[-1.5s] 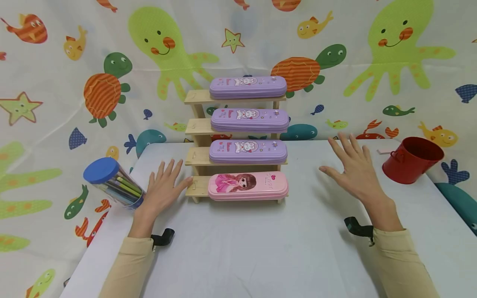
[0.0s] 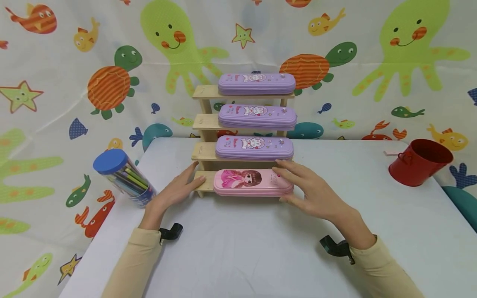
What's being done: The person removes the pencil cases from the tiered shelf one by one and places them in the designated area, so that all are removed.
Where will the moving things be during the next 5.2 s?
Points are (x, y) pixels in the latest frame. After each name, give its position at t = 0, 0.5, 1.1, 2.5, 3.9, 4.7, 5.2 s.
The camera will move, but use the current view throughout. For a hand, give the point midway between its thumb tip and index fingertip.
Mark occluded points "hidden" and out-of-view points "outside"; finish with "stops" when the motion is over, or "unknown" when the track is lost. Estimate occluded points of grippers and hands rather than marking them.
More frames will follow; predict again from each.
pink pencil case with a girl picture: (253, 181) (253, 181) (253, 182) (253, 178) (325, 118) (330, 132) (315, 147)
right hand: (273, 186) (269, 188) (268, 188) (276, 188) (340, 143) (340, 147) (326, 159)

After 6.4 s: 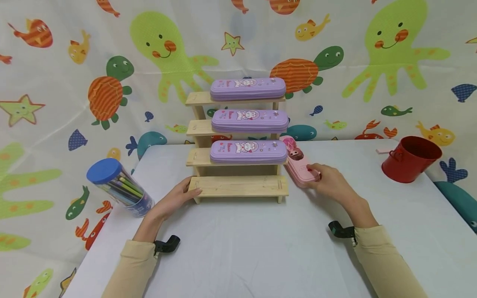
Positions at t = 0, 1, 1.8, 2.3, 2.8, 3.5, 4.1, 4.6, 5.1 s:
purple cartoon pencil case: (248, 151) (248, 151) (248, 151) (249, 151) (246, 152) (241, 158) (240, 160) (241, 154) (255, 135)
right hand: (303, 176) (292, 178) (282, 157) (271, 158) (267, 160) (263, 166) (261, 170) (264, 167) (280, 158)

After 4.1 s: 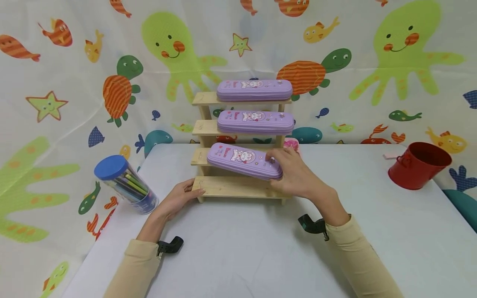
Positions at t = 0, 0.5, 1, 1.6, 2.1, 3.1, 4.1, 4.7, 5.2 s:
purple cartoon pencil case: (244, 161) (245, 155) (259, 137) (294, 117) (318, 113) (334, 135) (321, 161) (319, 164) (316, 165)
right hand: (266, 172) (268, 169) (284, 160) (315, 146) (335, 141) (346, 152) (330, 172) (324, 175) (319, 177)

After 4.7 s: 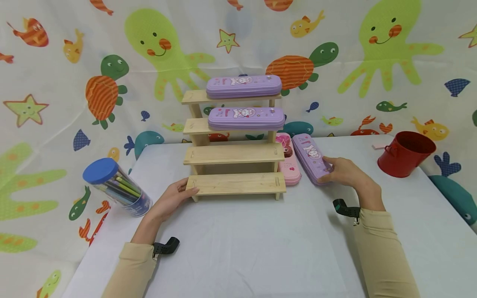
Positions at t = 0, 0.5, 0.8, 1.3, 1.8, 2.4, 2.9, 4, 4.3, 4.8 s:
purple cartoon pencil case: (246, 118) (246, 118) (246, 118) (246, 118) (246, 118) (246, 118) (245, 118) (244, 123) (244, 124) (252, 126)
right hand: (316, 168) (312, 170) (311, 171) (309, 167) (295, 153) (278, 123) (268, 120) (264, 132) (261, 134) (266, 139)

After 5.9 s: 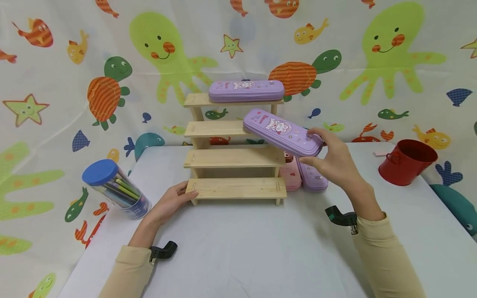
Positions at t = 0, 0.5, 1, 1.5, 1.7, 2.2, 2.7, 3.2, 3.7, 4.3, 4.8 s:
purple cartoon pencil case: (282, 132) (303, 133) (327, 131) (341, 139) (342, 145) (344, 155) (338, 162) (337, 164) (337, 165) (330, 168) (330, 168)
right hand: (302, 147) (321, 148) (340, 146) (350, 149) (351, 154) (350, 165) (340, 176) (336, 179) (337, 179) (321, 167) (304, 147)

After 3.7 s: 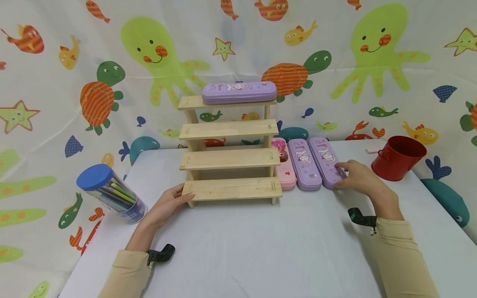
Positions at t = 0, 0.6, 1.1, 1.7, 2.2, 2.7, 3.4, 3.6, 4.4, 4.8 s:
purple cartoon pencil case: (326, 161) (313, 181) stops
purple cartoon pencil case: (239, 92) (239, 92) (239, 92) (239, 92) (239, 92) (239, 92) (240, 92) (240, 93) (241, 96) (249, 101)
right hand: (331, 177) (315, 165) (297, 146) (282, 116) (274, 95) (266, 92) (261, 93) (260, 94) (262, 102) (267, 109)

